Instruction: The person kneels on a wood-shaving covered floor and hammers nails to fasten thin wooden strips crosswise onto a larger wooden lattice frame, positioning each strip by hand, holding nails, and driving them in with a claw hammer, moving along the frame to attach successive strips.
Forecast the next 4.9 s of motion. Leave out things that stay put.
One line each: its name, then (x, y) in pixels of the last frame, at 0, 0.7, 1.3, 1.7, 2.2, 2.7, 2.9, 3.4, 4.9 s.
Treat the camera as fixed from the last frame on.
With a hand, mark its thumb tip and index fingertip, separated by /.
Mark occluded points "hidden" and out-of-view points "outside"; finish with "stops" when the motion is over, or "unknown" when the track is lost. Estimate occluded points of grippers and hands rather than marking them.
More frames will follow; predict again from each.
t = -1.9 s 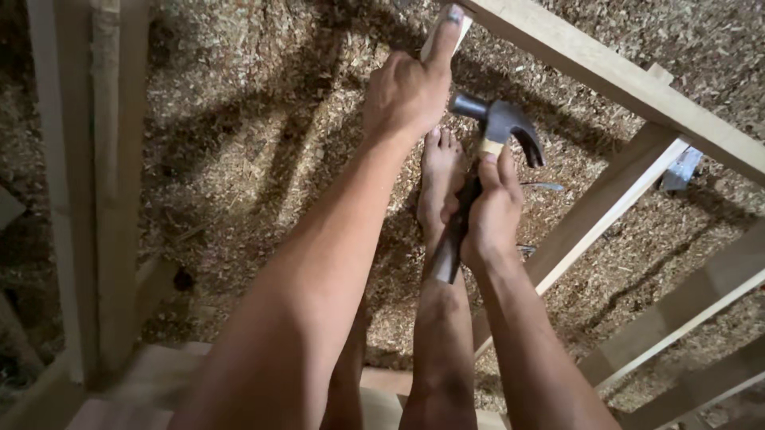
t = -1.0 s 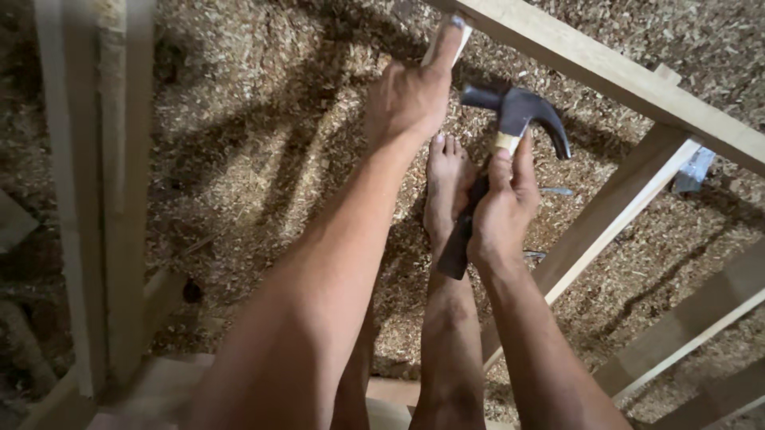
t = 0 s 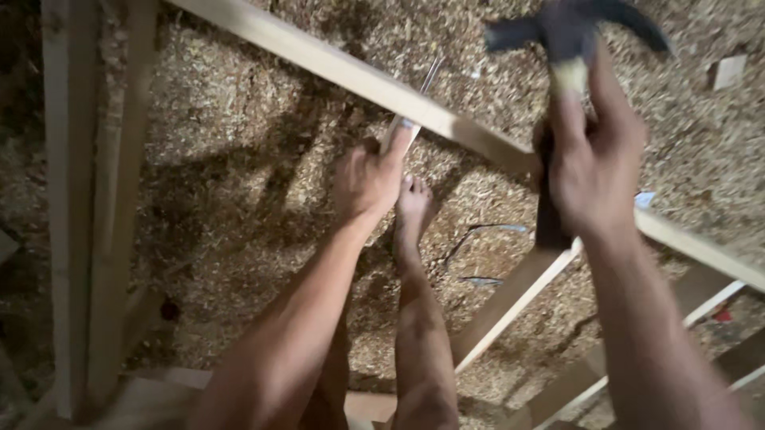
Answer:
claw hammer with black grip: (567, 102) (528, 30) (576, 67) (512, 218) (474, 231) (545, 160) (536, 49) (491, 77) (498, 94)
thin pale wooden strip: (392, 141) (387, 160) (387, 145) (393, 148) (399, 140) (394, 150) (389, 163) stops
left hand: (400, 130)/(390, 174) (399, 148)/(383, 168) (390, 133)/(384, 178) (410, 166)/(392, 161) (399, 164)/(392, 164) (396, 167)/(380, 168) (399, 177)/(381, 176) (401, 180)/(380, 177) (395, 182)/(385, 167)
right hand: (566, 88)/(585, 34) (543, 20)/outside (575, 56)/(598, 1) (515, 215)/(549, 173) (474, 224)/(506, 188) (557, 145)/(589, 93) (539, 18)/(524, 0) (523, 39)/(503, 49) (499, 54)/(474, 51)

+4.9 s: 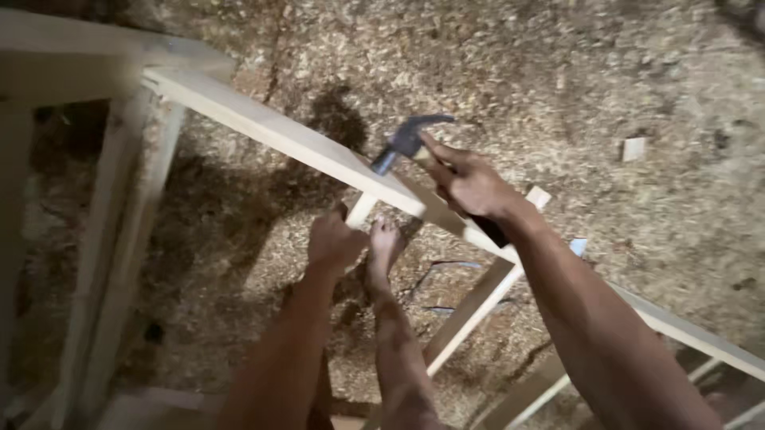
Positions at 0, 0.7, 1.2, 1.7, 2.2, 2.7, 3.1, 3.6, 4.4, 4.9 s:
claw hammer with black grip: (439, 174) (569, 74) (445, 141) (525, 58) (558, 68) (454, 152) (462, 140) (556, 66) (517, 110) (466, 160)
right hand: (436, 150)/(423, 140) (572, 41)/(577, 37) (464, 86)/(466, 67) (519, 96)/(520, 69) (536, 81)/(546, 58) (469, 146)/(461, 130) (467, 133)/(460, 123) (512, 84)/(514, 82) (468, 151)/(466, 124) (447, 171)/(433, 133)

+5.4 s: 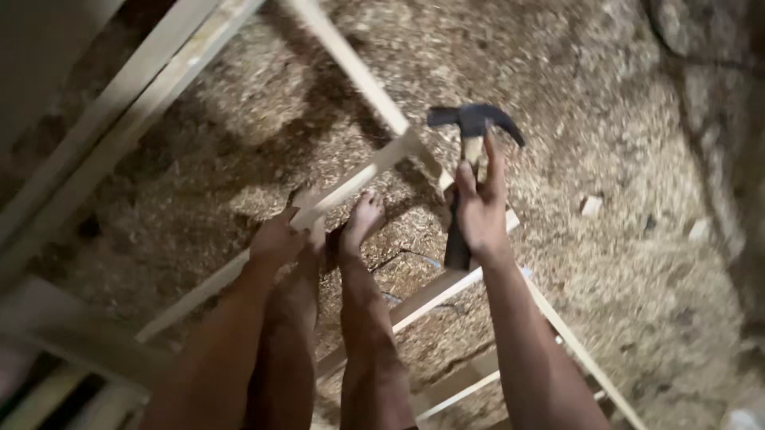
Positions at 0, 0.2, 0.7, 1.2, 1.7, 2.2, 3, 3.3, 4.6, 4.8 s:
claw hammer with black grip: (467, 170) (421, 187) (283, 249) (114, 322) (31, 382) (19, 411) (65, 367) (66, 345) (161, 256) (184, 221)
thin pale wooden strip: (293, 225) (281, 236) (274, 237) (199, 288) (207, 284) (183, 283) (238, 253) (271, 244) (225, 237) (224, 237)
left hand: (310, 231)/(302, 211) (286, 244)/(277, 220) (208, 300)/(194, 285) (168, 302)/(154, 304) (166, 311)/(196, 314) (162, 280)/(211, 297) (149, 283)/(186, 282) (150, 282)/(181, 284) (200, 248)/(218, 250) (194, 248)/(209, 248)
right hand: (464, 168)/(489, 129) (418, 195)/(443, 147) (273, 261)/(278, 210) (117, 339)/(84, 299) (43, 389)/(0, 381) (30, 413)/(12, 419) (78, 373)/(62, 371) (79, 351)/(50, 355) (154, 263)/(163, 254) (186, 225)/(192, 219)

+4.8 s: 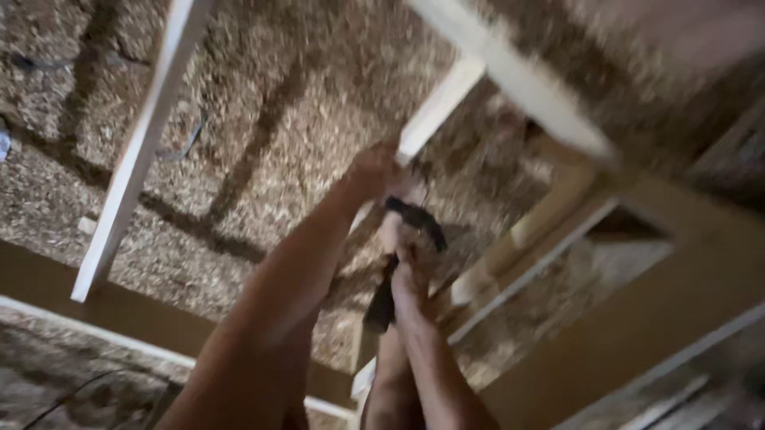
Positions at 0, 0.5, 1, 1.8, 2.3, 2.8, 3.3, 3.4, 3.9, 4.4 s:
claw hammer with black grip: (400, 251) (333, 322) (310, 337) (311, 359) (293, 363) (394, 311) (484, 207) (500, 193) (539, 170) (555, 126)
thin pale wooden strip: (377, 193) (332, 236) (323, 248) (315, 249) (315, 248) (343, 213) (407, 149) (438, 103) (446, 107) (408, 150)
left hand: (407, 182)/(399, 157) (336, 248)/(332, 219) (329, 257)/(320, 234) (311, 261)/(320, 232) (321, 258)/(329, 230) (350, 236)/(338, 203) (439, 141)/(419, 97) (448, 127)/(428, 82) (468, 106)/(445, 87) (439, 113)/(443, 92)
right hand: (398, 247)/(393, 251) (329, 312)/(321, 318) (311, 322)/(311, 324) (301, 345)/(300, 344) (300, 336)/(295, 341) (391, 302)/(396, 295) (475, 199)/(470, 200) (493, 183)/(485, 190) (525, 166)/(521, 168) (545, 118)/(543, 124)

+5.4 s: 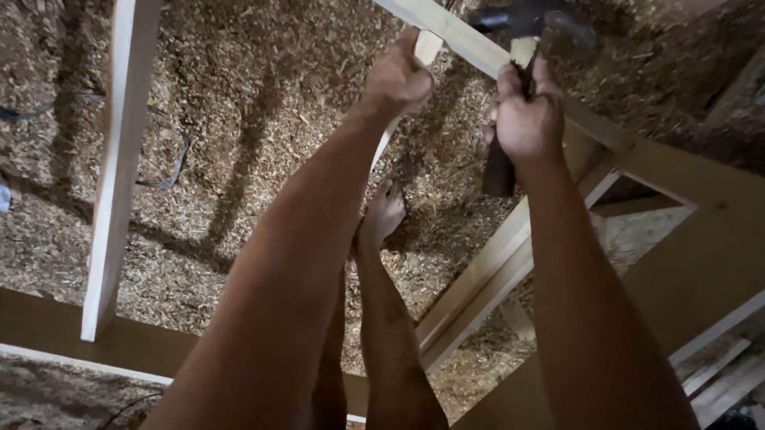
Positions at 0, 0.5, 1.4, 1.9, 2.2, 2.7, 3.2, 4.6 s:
claw hammer with black grip: (518, 79) (518, 78) (528, 79) outside outside outside outside outside
thin pale wooden strip: (387, 136) (389, 134) (388, 148) (387, 156) stops
left hand: (426, 72)/(435, 24) (420, 73)/(431, 30) (417, 92)/(415, 60) (407, 115)/(400, 98) (419, 112)/(410, 86) (417, 113)/(407, 97) (423, 109)/(405, 95) (415, 110)/(406, 89)
right hand: (510, 75)/(509, 64) (505, 75)/(506, 68) (522, 73)/(527, 57) outside outside outside outside outside

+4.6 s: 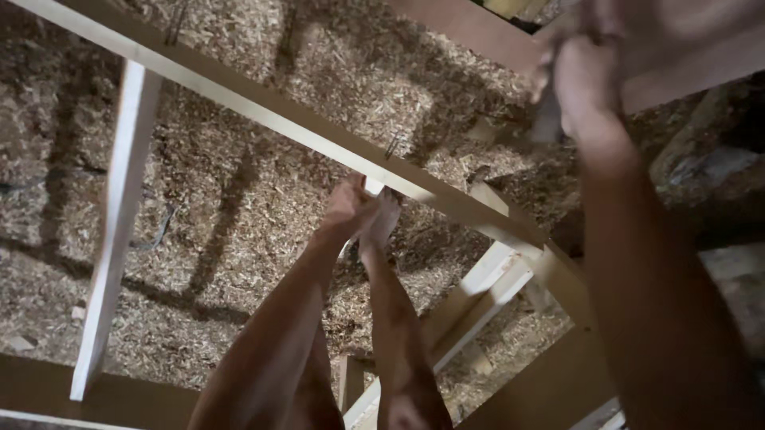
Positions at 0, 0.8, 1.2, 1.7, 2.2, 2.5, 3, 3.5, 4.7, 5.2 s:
claw hammer with black grip: (564, 54) (486, 142) (419, 268) (387, 233) (381, 235) (375, 229) (400, 231) (385, 223) (416, 246) (469, 151)
thin pale wooden strip: (355, 234) (351, 228) (325, 257) (332, 248) (333, 238) (334, 239) (334, 242) (332, 243) (331, 243) (368, 182)
left hand: (376, 197)/(369, 174) (377, 195)/(363, 172) (352, 226)/(349, 203) (351, 226)/(348, 206) (349, 222)/(346, 207) (352, 225)/(354, 213) (348, 229)/(351, 207) (347, 234)/(349, 212) (351, 232)/(347, 203) (388, 182)/(358, 156)
right hand: (525, 64)/(507, 58) (481, 140)/(487, 115) (417, 267)/(411, 263) (398, 217)/(381, 230) (387, 212)/(369, 224) (388, 216)/(369, 235) (405, 226)/(395, 225) (396, 216)/(382, 220) (420, 239)/(411, 248) (473, 132)/(470, 140)

